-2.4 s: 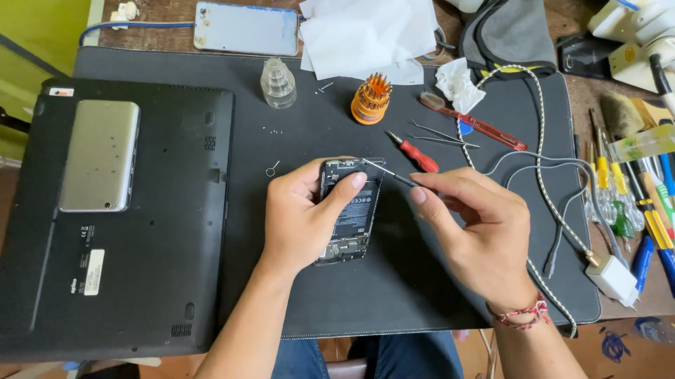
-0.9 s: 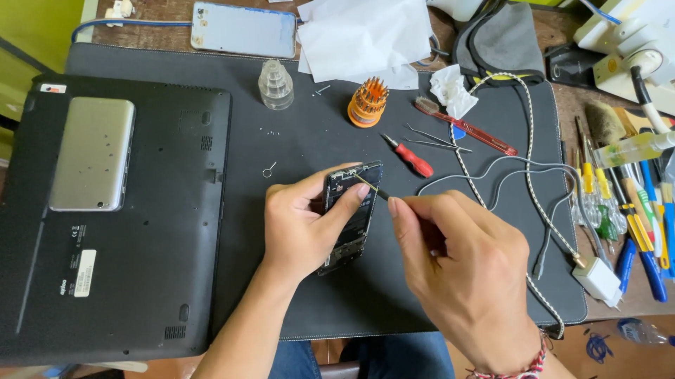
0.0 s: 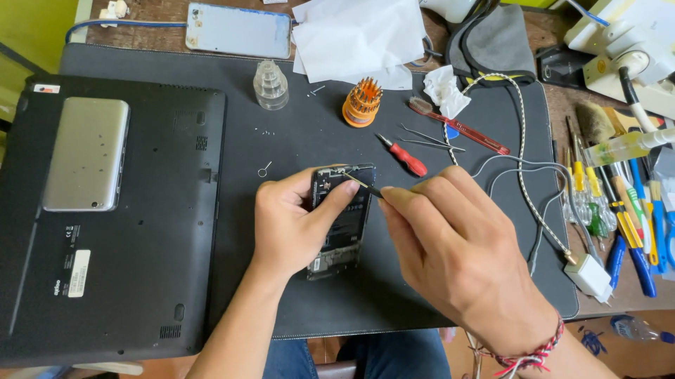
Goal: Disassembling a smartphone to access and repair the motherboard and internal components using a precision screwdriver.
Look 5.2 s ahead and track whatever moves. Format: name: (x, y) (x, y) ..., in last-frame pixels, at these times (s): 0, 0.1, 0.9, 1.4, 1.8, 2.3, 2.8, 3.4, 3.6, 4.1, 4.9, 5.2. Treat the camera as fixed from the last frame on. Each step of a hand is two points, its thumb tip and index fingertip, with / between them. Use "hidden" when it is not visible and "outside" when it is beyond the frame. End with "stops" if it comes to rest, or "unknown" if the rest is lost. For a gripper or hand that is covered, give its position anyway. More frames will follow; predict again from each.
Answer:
opened black smartphone: (341, 221) (336, 235) (326, 249) stops
thin black precision screwdriver: (379, 194) (378, 189) hidden hidden hidden hidden hidden hidden hidden hidden hidden (356, 189)
left hand: (351, 182)/(353, 177) (358, 190)/(361, 188) (349, 201)/(360, 181) (352, 193)/(364, 187) (353, 194)/(362, 192) (353, 194)/(356, 190) (350, 196)/(350, 194) (352, 194)/(356, 192) (351, 192)/(359, 192) (344, 198)/(349, 201) (354, 197)/(356, 192) (352, 192)/(359, 190)
right hand: (387, 203)/(387, 198) (381, 195)/(388, 203) (378, 190)/(395, 214) (359, 180)/(393, 198) (364, 178)/(403, 196) (365, 182)/(388, 198) (369, 187)/(384, 201) (371, 181)/(388, 197) (370, 183)/(389, 200) (360, 197)/(376, 201) (368, 189)/(378, 197) (372, 188)/(383, 198)

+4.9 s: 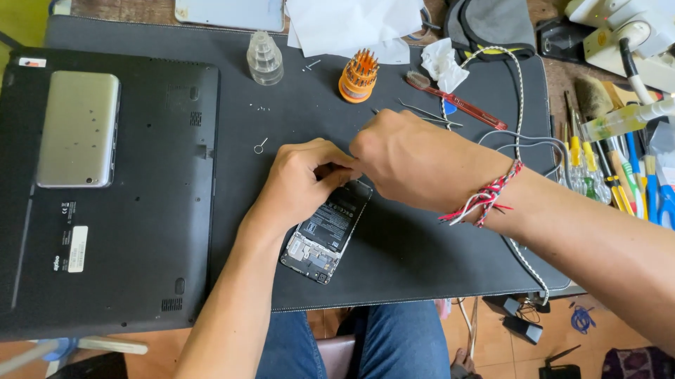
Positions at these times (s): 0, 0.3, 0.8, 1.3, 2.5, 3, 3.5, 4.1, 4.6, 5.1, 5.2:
right hand: (367, 162)/(377, 170) (372, 161)/(383, 170) (345, 168)/(375, 161) (350, 156)/(382, 161) (360, 151)/(359, 154) (356, 156)/(383, 167) (357, 156)/(376, 166) (367, 156)/(370, 169) (355, 159)/(385, 169) (358, 157)/(373, 165) (378, 158)/(361, 169)

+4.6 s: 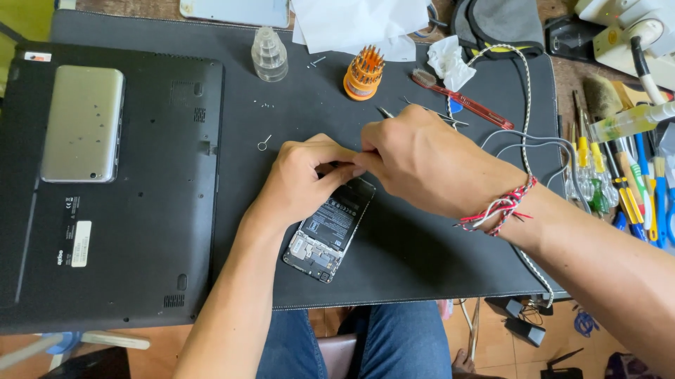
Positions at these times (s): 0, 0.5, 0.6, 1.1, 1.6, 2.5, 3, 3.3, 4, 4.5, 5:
right hand: (358, 157)/(389, 167) (361, 154)/(376, 163) (382, 156)/(364, 167) (356, 151)/(364, 157) (362, 151)/(370, 158) (359, 153)/(369, 156) (357, 168)/(364, 155) (366, 155)/(377, 163) (385, 161)/(363, 166) (349, 155)/(386, 155) (358, 152)/(372, 158)

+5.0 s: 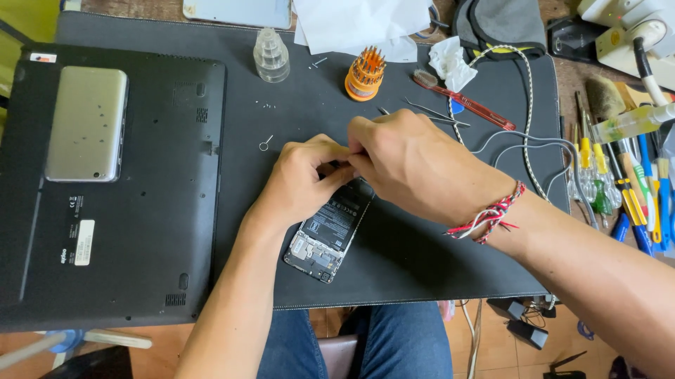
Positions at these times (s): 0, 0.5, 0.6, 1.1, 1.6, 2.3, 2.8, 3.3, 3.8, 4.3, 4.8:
left hand: (355, 169)/(360, 159) (350, 170)/(362, 167) (353, 169)/(361, 166) (356, 170)/(356, 174) (357, 168)/(361, 159) (358, 166)/(357, 154) (352, 152)/(369, 139) (358, 150)/(370, 140) (363, 154)/(373, 140) (358, 149)/(373, 144) (356, 146)/(369, 141)
right hand: (358, 153)/(372, 159) (367, 153)/(374, 162) (368, 151)/(376, 161) (363, 148)/(387, 163) (355, 156)/(375, 161) (347, 172)/(349, 145) (370, 135)/(366, 142) (381, 132)/(378, 136) stops

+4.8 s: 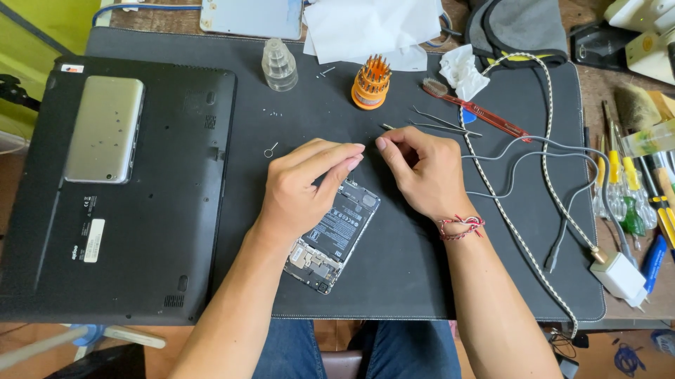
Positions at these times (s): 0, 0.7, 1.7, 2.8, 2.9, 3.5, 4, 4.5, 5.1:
left hand: (354, 154)/(367, 149) (355, 158)/(370, 154) (357, 161)/(373, 163) (361, 160)/(376, 157) (362, 159)/(375, 154) (365, 164)/(380, 158) (362, 163)/(378, 157) (364, 163)/(378, 157) (346, 145)/(349, 133)

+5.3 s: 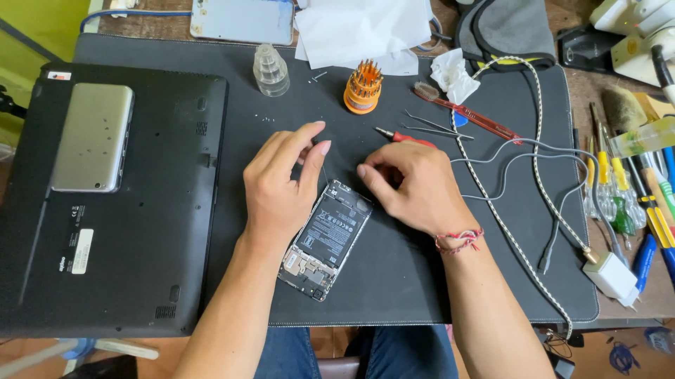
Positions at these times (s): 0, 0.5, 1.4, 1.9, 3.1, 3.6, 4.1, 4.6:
opened black smartphone: (325, 240) (326, 239) (328, 235) (328, 235) (334, 230) (342, 191) (340, 182) (334, 171)
thin black precision screwdriver: (321, 151) (309, 140) (318, 152) (304, 152) (315, 193) (314, 170) (307, 168) (300, 167)
left hand: (323, 141)/(322, 125) (309, 137)/(316, 127) (321, 151)/(320, 146) (303, 152)/(305, 152) (359, 241)/(305, 199) (347, 190)/(337, 177) (332, 184)/(351, 182) (337, 166)/(325, 167)
right hand: (363, 167)/(366, 168) (344, 230)/(364, 194) (329, 236)/(358, 187) (331, 233)/(360, 189) (348, 219)/(362, 184) (362, 180)/(375, 149) (375, 183)/(347, 164) (378, 157)/(357, 153)

